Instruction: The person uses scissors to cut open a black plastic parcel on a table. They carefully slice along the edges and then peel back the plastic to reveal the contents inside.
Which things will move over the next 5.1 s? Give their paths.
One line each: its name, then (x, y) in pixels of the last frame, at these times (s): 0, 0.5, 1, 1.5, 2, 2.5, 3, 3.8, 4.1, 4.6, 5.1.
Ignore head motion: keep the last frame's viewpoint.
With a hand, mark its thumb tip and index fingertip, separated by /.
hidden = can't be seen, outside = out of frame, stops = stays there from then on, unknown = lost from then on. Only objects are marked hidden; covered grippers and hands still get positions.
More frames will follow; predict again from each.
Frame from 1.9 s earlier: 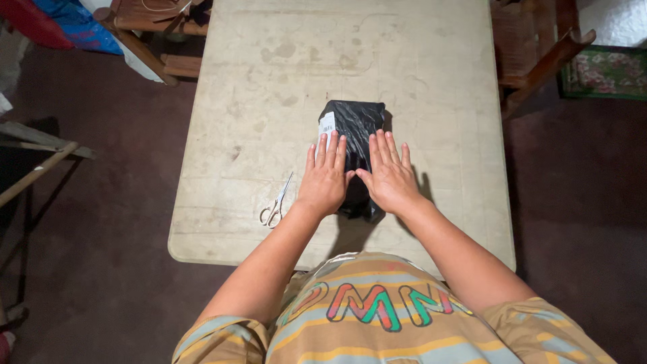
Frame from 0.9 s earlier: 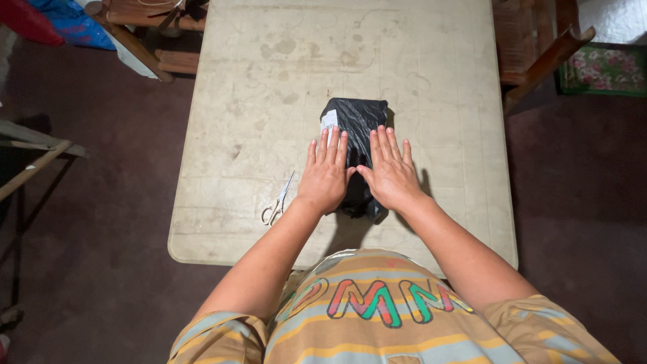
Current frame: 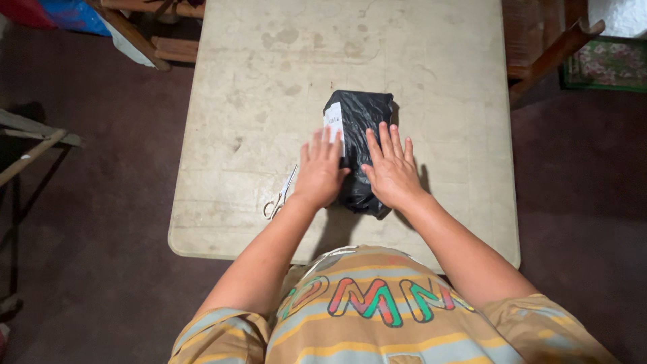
black plastic parcel with white label: (360, 148) (360, 148) (360, 148) (360, 148) (360, 148) (333, 150) (324, 181) (299, 193) (297, 194) (294, 194) (292, 196)
white-handled scissors: (284, 193) (282, 186) (285, 195) (311, 187) (358, 182) (389, 177) (401, 159) (384, 180) (392, 208) (387, 235) (378, 232)
left hand: (345, 172)/(335, 133) (294, 200)/(274, 183) (297, 208)/(282, 208) (318, 191)/(318, 192) (360, 185)/(353, 184) (354, 194)/(331, 146) (318, 240)/(312, 185) (306, 230)/(286, 180) (356, 217)/(369, 190) (352, 210)/(351, 203) (351, 206)/(349, 201)
right hand: (364, 167)/(371, 130) (356, 178)/(354, 153) (320, 208)/(321, 200) (323, 217)/(327, 210) (364, 203)/(366, 197) (386, 187)/(384, 195) (397, 170)/(391, 178) (381, 195)/(376, 200) (390, 226)/(387, 229) (403, 251)/(391, 262) (395, 244)/(381, 259)

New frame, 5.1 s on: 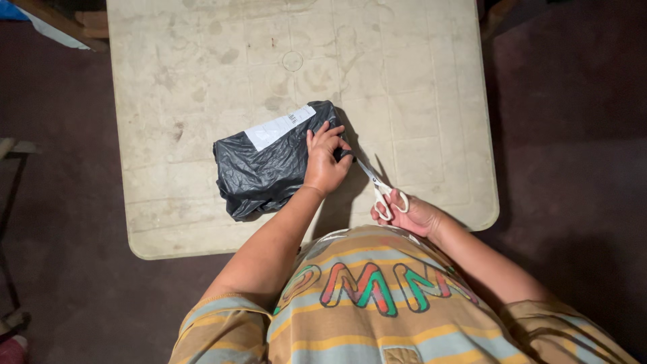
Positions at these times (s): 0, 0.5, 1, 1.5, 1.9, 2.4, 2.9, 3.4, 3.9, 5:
black plastic parcel with white label: (282, 159) (279, 159) (272, 159) (270, 162) (272, 164) (274, 163) (276, 160) (273, 157) (271, 153) (271, 152)
white-handled scissors: (378, 183) (372, 177) (376, 173) (372, 176) (372, 173) (370, 176) (375, 163) (374, 158) (362, 159) (371, 140)
left hand: (348, 156)/(346, 152) (353, 154)/(350, 152) (354, 156)/(354, 145) (351, 149)/(350, 146) (352, 149)/(349, 145) (351, 149)/(348, 146) (351, 149)/(349, 136) (349, 135)/(348, 129) (345, 135)/(344, 132) (343, 140)/(343, 136)
right hand: (398, 190)/(386, 207) (392, 177)/(380, 204) (390, 177)/(385, 200) (390, 177)/(380, 202) (391, 172)/(379, 203) (382, 178)/(377, 203) (383, 166)/(382, 188) (391, 158)/(376, 185) (373, 164)/(362, 176) (377, 139)/(373, 160)

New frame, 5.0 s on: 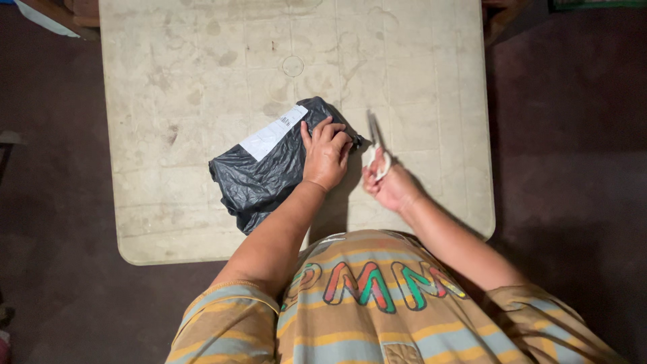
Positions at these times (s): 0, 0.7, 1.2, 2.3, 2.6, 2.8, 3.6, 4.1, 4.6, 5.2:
white-handled scissors: (375, 148) (381, 186) (386, 188) (371, 183) (366, 181) (365, 180) (365, 180) (361, 176) (363, 175) (366, 178)
left hand: (348, 147)/(347, 143) (359, 163)/(356, 154) (348, 157)/(344, 155) (349, 157)/(344, 153) (349, 157)/(344, 155) (349, 157)/(344, 154) (348, 158)/(344, 155) (347, 158)/(343, 154) (348, 159)/(344, 155) (352, 158)/(344, 140)
right hand: (381, 147)/(376, 168) (389, 187)/(383, 208) (402, 188)/(393, 215) (380, 187)/(369, 208) (373, 185)/(361, 202) (373, 183)/(363, 205) (371, 188)/(367, 205) (367, 183)/(358, 199) (370, 183)/(362, 197) (374, 184)/(365, 198)

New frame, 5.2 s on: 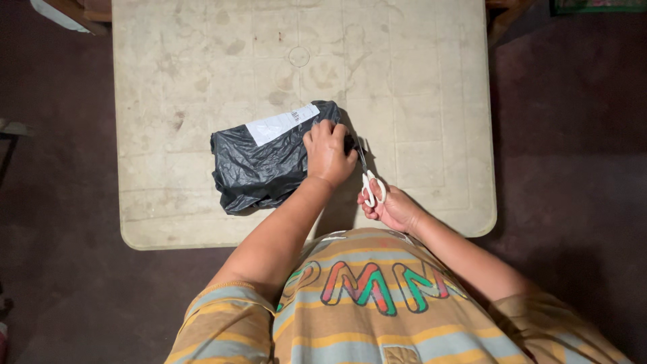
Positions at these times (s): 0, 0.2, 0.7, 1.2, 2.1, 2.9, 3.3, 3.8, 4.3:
white-handled scissors: (367, 173) (367, 173) (363, 168) (366, 168) (361, 164) (377, 181) (379, 183) (366, 185) (350, 178)
left hand: (354, 153)/(346, 134) (352, 152)/(349, 142) (349, 154)/(350, 145) (352, 155)/(346, 139) (348, 157)/(350, 144) (351, 162)/(349, 149) (347, 161)/(347, 148) (346, 159)/(345, 146) (342, 157)/(341, 142)
right hand: (375, 179)/(365, 193) (374, 180)/(365, 192) (372, 173)/(365, 192) (373, 172)/(368, 194) (366, 171)/(362, 190) (388, 181)/(381, 207) (391, 185)/(387, 212) (374, 189)/(362, 208) (354, 186)/(343, 202)

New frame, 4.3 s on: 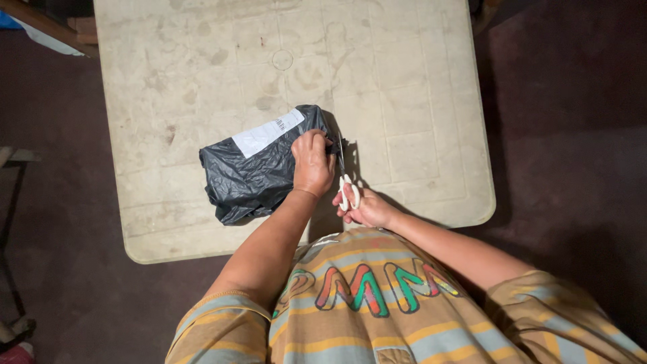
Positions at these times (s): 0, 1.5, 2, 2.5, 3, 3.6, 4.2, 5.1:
white-handled scissors: (344, 176) (343, 159) (361, 148) (365, 170) (364, 169) (356, 176) (347, 176) (340, 171)
left hand: (332, 157)/(328, 142) (332, 159)/(330, 145) (325, 165)/(329, 151) (332, 147)/(326, 141) (326, 148)/(323, 143) (323, 146)/(321, 143) (328, 153)/(325, 149) (329, 154)/(326, 149)
right hand: (348, 184)/(338, 201) (346, 165)/(345, 181) (364, 150)/(352, 165) (374, 179)/(371, 194) (381, 170)/(364, 199) (376, 174)/(365, 208) (357, 180)/(344, 205) (341, 177)/(335, 198)

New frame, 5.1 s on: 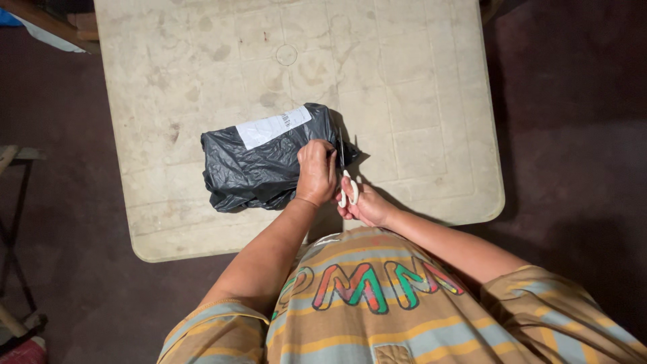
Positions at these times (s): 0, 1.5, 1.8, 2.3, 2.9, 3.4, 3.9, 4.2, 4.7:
white-handled scissors: (345, 171) (351, 160) (348, 147) (353, 148) (352, 162) (351, 162) (350, 159) stops
left hand: (333, 154)/(331, 149) (334, 138)/(330, 138) (338, 142)/(335, 143) (346, 137)/(333, 129) (337, 141)/(331, 141) (337, 139)/(330, 141) (338, 139)/(331, 142) (339, 144)/(332, 146) (343, 139)/(337, 134)
right hand: (346, 178)/(340, 198) (356, 164)/(346, 185) (354, 152)/(352, 169) (359, 147)/(357, 172) (357, 168)/(354, 191) (355, 168)/(353, 188) (353, 162)/(354, 184) (361, 161)/(358, 183) (361, 161)/(357, 181)

